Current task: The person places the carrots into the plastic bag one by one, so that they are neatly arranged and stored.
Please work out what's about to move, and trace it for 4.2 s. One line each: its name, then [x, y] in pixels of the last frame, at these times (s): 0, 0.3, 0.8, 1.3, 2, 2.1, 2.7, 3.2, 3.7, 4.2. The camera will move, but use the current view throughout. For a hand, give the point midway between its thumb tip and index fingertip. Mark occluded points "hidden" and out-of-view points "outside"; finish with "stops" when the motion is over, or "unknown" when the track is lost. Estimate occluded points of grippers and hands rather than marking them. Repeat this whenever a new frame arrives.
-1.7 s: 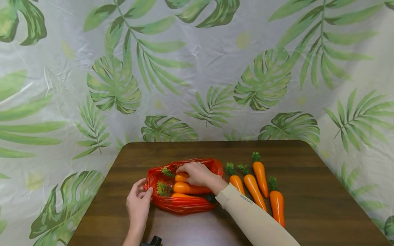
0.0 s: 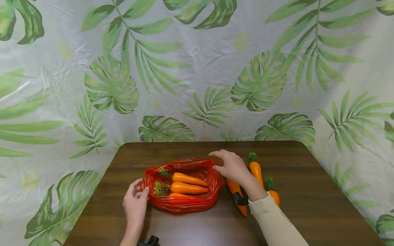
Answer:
orange carrot with green top: [275, 200] [275, 200] [275, 200] [275, 200] [275, 200] [275, 200] [277, 212] [280, 212] [280, 209] [277, 201]
right hand: [213, 161] [225, 160] [246, 166] [261, 177] [268, 191] [268, 193] [268, 194] [272, 192] [273, 188] [269, 181]

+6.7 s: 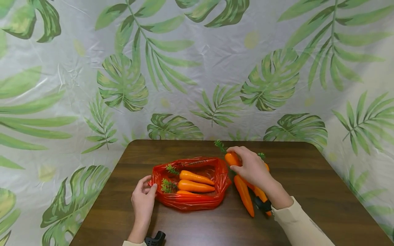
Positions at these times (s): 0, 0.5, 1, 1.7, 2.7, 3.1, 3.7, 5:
orange carrot with green top: [239, 169] [225, 163] [212, 160] [196, 162] [194, 170] [193, 170] [197, 170] [197, 170]
right hand: [230, 159] [218, 156] [205, 156] [192, 160] [190, 168] [189, 169] [194, 162] [225, 157]

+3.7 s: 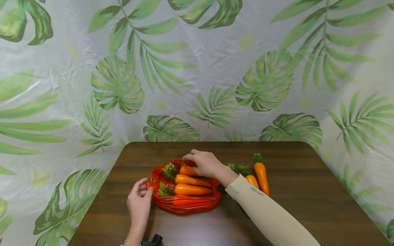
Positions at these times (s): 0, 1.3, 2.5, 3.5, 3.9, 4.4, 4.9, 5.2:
orange carrot with green top: [262, 178] [262, 178] [262, 178] [262, 180] [264, 181] [263, 179] [257, 173] [251, 168]
right hand: [191, 163] [221, 158] [258, 164] [260, 168] [262, 166] [261, 164] [257, 159] [250, 154]

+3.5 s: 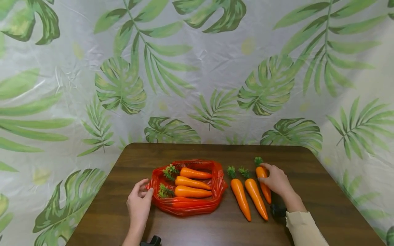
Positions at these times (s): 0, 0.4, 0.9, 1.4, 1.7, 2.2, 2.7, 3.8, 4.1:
orange carrot with green top: [263, 182] [265, 183] [265, 181] [260, 176] [254, 170] [237, 160] [224, 158] [195, 165] [192, 168]
right hand: [260, 171] [263, 170] [262, 167] [257, 162] [250, 157] [232, 150] [219, 148] [190, 161] [188, 165]

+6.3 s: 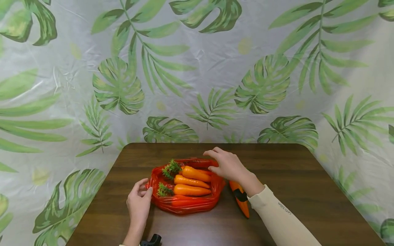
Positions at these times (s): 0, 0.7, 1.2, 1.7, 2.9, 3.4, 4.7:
orange carrot with green top: [249, 184] [249, 184] [249, 184] [249, 184] [256, 195] [255, 196] [244, 176]
right hand: [208, 161] [229, 166] [238, 171] [245, 177] [247, 182] [247, 181] [241, 164]

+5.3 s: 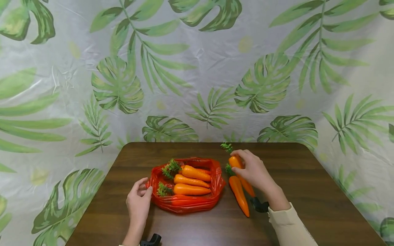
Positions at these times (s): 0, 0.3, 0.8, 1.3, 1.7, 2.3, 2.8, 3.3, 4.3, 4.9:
orange carrot with green top: [241, 175] [236, 175] [225, 172] [210, 170] [200, 171] [195, 179] [195, 182] stops
right hand: [233, 161] [228, 162] [216, 161] [203, 162] [193, 165] [188, 176] [190, 180] [188, 181] [209, 171] [224, 173]

